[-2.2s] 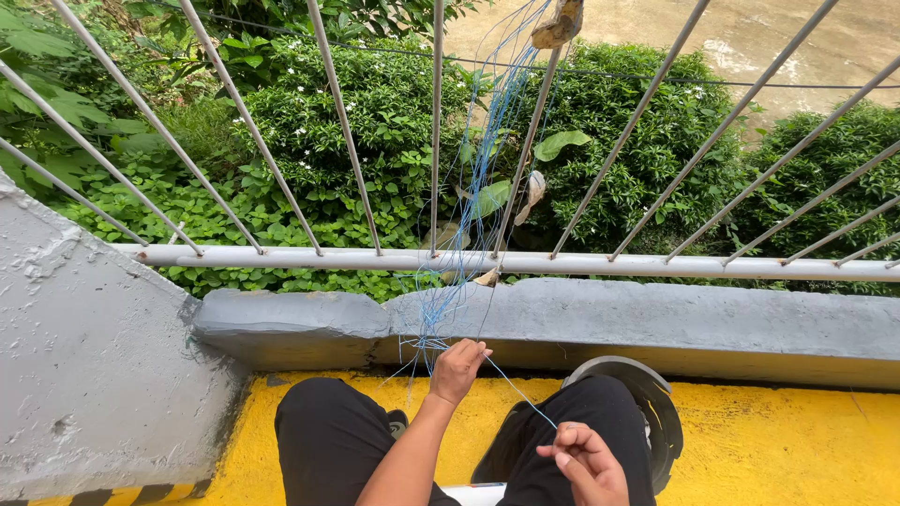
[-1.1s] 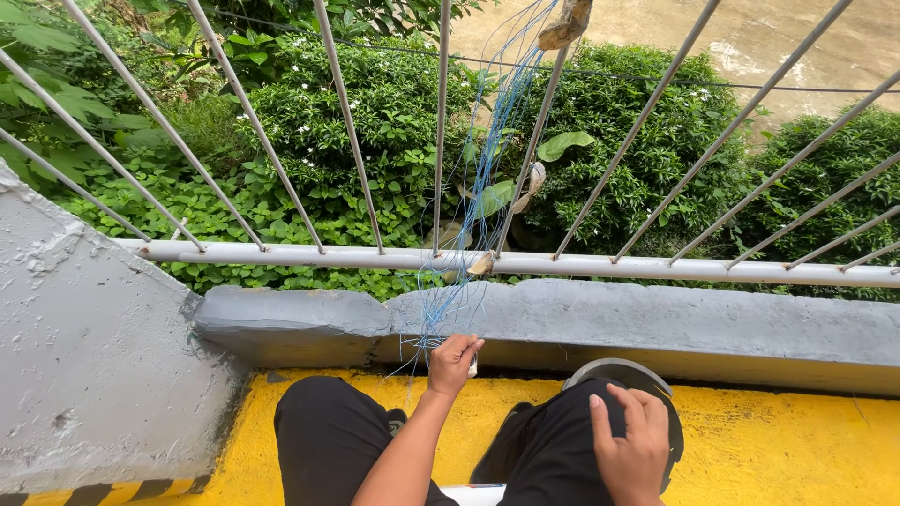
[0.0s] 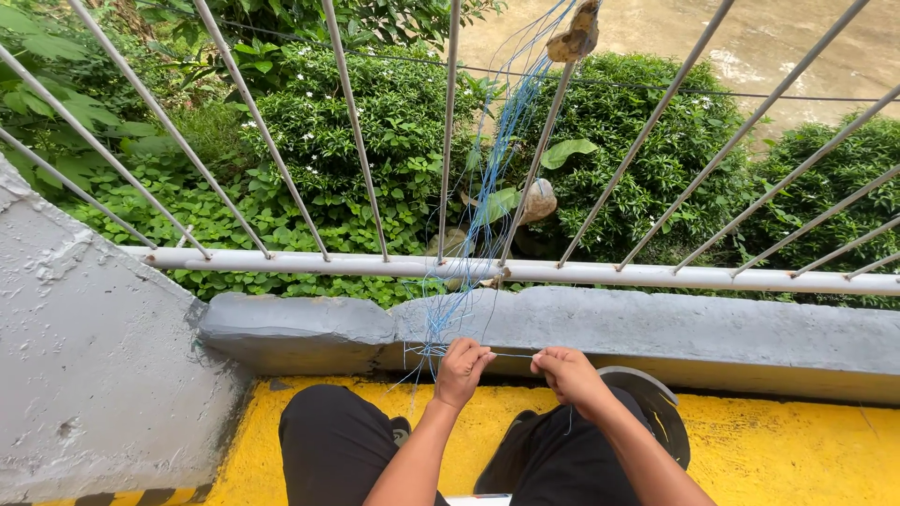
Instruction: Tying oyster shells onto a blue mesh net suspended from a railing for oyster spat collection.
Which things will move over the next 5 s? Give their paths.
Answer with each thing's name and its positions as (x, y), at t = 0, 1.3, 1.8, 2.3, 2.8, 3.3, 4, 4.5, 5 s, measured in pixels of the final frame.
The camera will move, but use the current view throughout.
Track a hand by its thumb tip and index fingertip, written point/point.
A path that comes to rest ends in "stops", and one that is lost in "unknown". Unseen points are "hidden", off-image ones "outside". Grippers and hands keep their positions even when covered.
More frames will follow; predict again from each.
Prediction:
blue string with tied shells: (495, 353) (504, 330) (504, 330) (513, 340) (495, 337) (490, 351) (496, 341) (503, 343) (497, 332)
left hand: (492, 355)/(487, 351) (487, 352)/(488, 350) (485, 350)/(486, 347) (490, 352)/(488, 348) (489, 353)/(486, 345) (489, 352)/(486, 344) (487, 369)/(503, 342) (492, 370)/(514, 350) (482, 366)/(503, 338)
right hand: (538, 356)/(536, 370) (498, 317)/(494, 320) (504, 326)/(492, 321) (505, 352)/(503, 334) (461, 440)/(464, 444) (507, 410)/(518, 439) (468, 465)/(490, 482) (472, 470)/(482, 472) (469, 468)/(483, 472)

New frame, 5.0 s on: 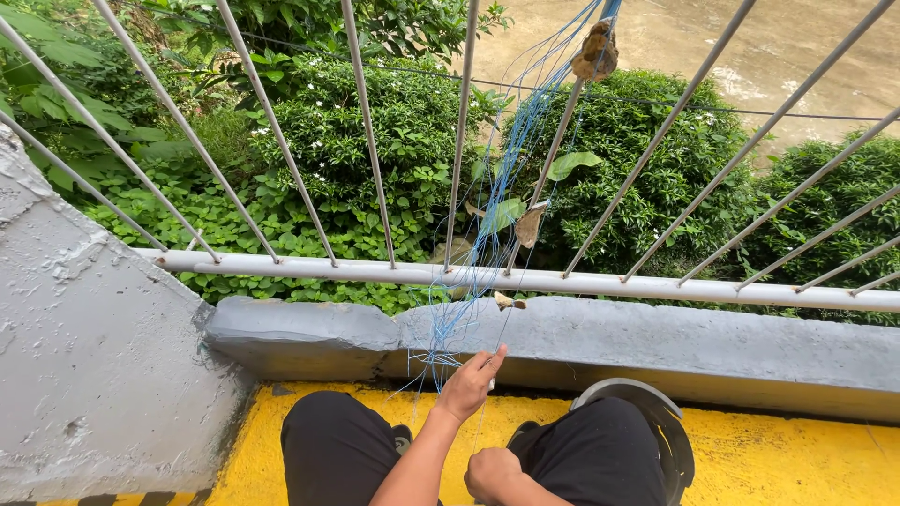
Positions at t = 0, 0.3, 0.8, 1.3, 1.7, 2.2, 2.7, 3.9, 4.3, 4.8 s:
blue string with tied shells: (501, 340) (500, 337) (464, 362) (459, 356) (449, 348) stops
small white oyster shell: (492, 382) (486, 387) (477, 394) (462, 380) (452, 364) stops
left hand: (486, 374)/(507, 346) (485, 371)/(509, 347) (475, 398)/(460, 357) (467, 418)/(464, 417) (461, 406)/(455, 407) (458, 410)/(450, 413) stops
right hand: (471, 477)/(485, 482) (480, 469)/(485, 470) (455, 472)/(464, 463) (463, 468)/(462, 463) (654, 410)/(654, 413) (585, 442)/(586, 421) (561, 439)/(575, 437) (598, 488)/(612, 488) (599, 486)/(622, 486) (607, 459)/(608, 464)

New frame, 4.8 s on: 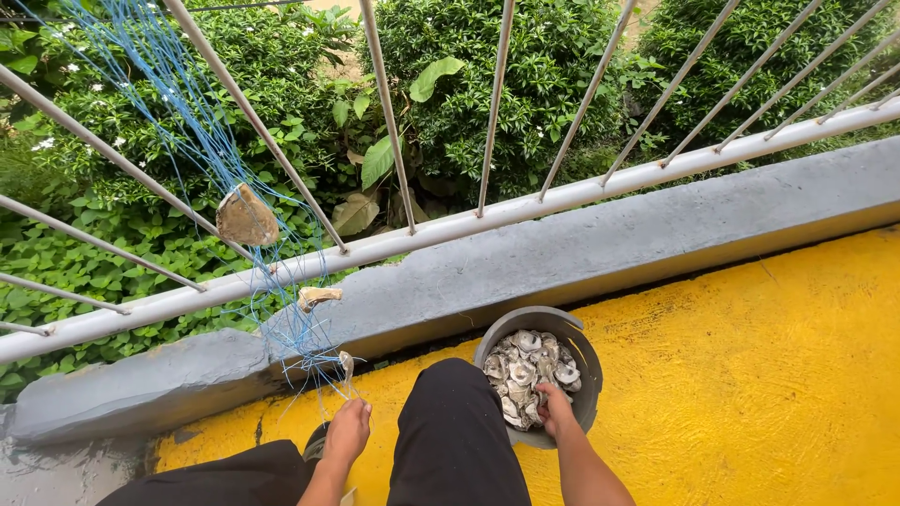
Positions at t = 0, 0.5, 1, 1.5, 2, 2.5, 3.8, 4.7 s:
blue string with tied shells: (337, 344) (334, 345) (330, 345) (333, 342) (342, 341) (334, 339) (338, 331) (337, 323)
small white oyster shell: (346, 364) (346, 361) (341, 355) (332, 357) (343, 356) (344, 344) (339, 347) (216, 340)
oval white oyster shell: hidden hidden hidden hidden hidden hidden (542, 313) (393, 362)
left hand: (368, 404)/(361, 411) (367, 402)/(363, 407) (364, 405)/(359, 413) (365, 403)/(360, 411) (370, 399)/(365, 407) (367, 394)/(362, 402) (365, 396)/(361, 402) (353, 349)/(356, 356)
right hand: (534, 386)/(536, 390) (549, 372)/(536, 379) (517, 349)/(519, 359) (540, 347)/(547, 342) (553, 365)/(551, 363) (507, 368)/(523, 351) (563, 302)/(552, 299) (409, 332)/(400, 332)

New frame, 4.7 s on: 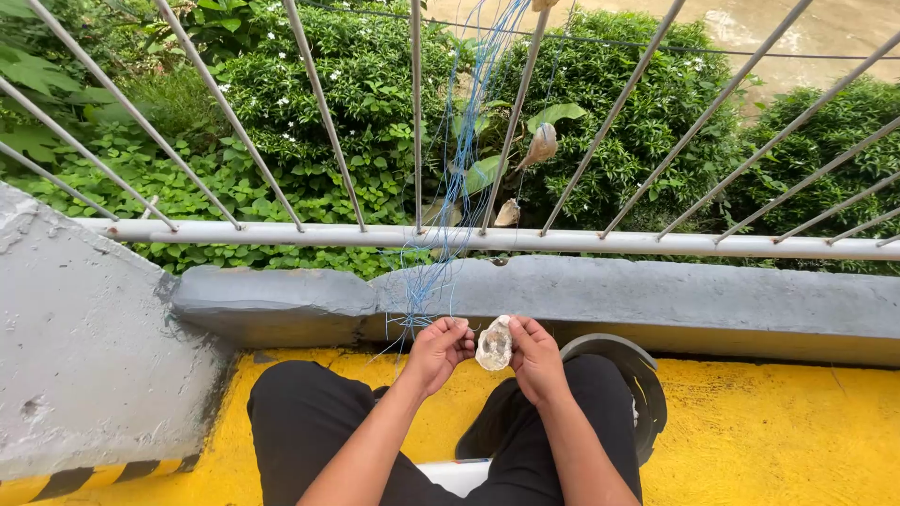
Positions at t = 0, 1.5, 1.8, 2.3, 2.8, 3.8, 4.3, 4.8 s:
blue string with tied shells: (453, 298) (448, 291) (454, 301) (463, 307) (462, 303) (479, 334) stops
small white oyster shell: (499, 261) (499, 261) (499, 261) (499, 261) (499, 261) (490, 311) stops
oval white oyster shell: (494, 344) (485, 357) (480, 354) (473, 354) (475, 352) (477, 374) stops
left hand: (460, 323)/(460, 330) (471, 325)/(464, 324) (468, 323)/(468, 331) (473, 335)/(473, 335) (475, 337)/(472, 331) (483, 376)/(483, 367) stops
right hand: (516, 323)/(505, 321) (499, 331)/(491, 334) (492, 333)/(502, 333) (478, 348)/(485, 341) (481, 345)/(486, 345) (498, 352)/(500, 361) (492, 358)/(498, 367) (493, 368)/(491, 358)

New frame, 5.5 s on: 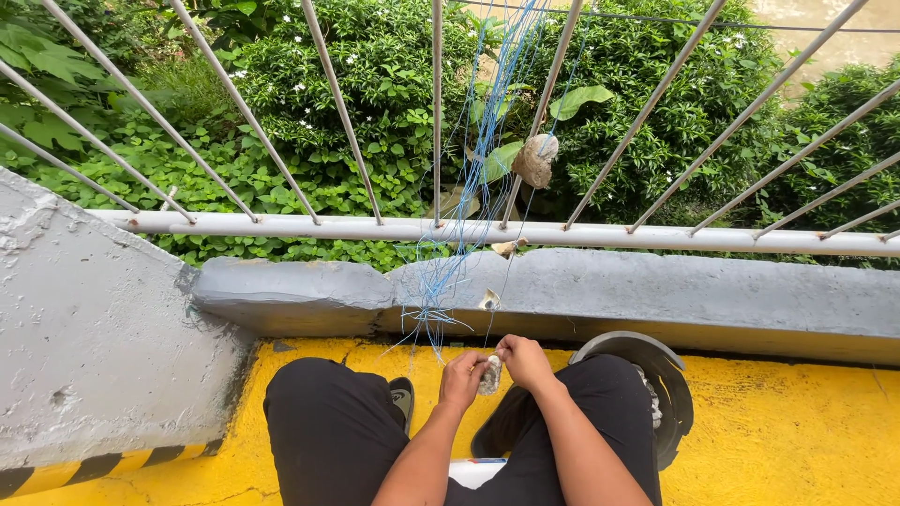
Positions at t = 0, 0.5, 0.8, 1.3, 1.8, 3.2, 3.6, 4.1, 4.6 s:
small white oyster shell: (488, 301) (490, 306) (499, 303) (495, 298) (500, 311) (501, 279) (504, 285) (496, 282) (484, 286)
left hand: (486, 361)/(484, 357) (484, 360)/(484, 360) (487, 358)/(489, 360) (488, 357)/(490, 358) (487, 360)/(488, 360) (486, 345)/(486, 343) (487, 345)/(490, 345) (482, 344)/(482, 344) (478, 342)/(479, 340)
right hand: (500, 350)/(500, 354) (494, 350)/(496, 348) (491, 345)/(491, 341) (492, 344)/(492, 337) (487, 350)/(485, 351) (494, 327)/(489, 329) (487, 336)/(486, 329) (490, 332)/(493, 332) (482, 346)/(484, 334)

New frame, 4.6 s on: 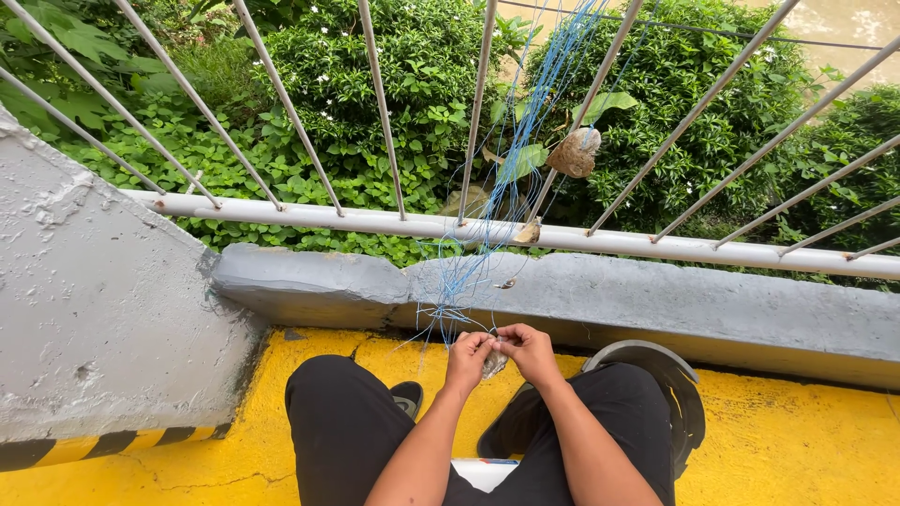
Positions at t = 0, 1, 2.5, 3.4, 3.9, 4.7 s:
blue string with tied shells: (494, 313) (509, 340) (514, 345) (503, 326) (518, 327) (506, 325)
small white oyster shell: (506, 284) (512, 316) (519, 323) (510, 297) (533, 305) (522, 307)
oval white oyster shell: (494, 363) (500, 365) (509, 373) (500, 370) stops
left hand: (492, 340)/(492, 339) (497, 362)/(497, 361) (506, 369)/(503, 370) (504, 361)/(508, 361) (505, 357)/(506, 356) (498, 358)/(502, 353)
right hand: (496, 344)/(498, 332) (502, 369)/(505, 370) (505, 394)/(505, 390) (510, 365)/(514, 368) (512, 348)/(514, 351) (505, 351)/(506, 345)

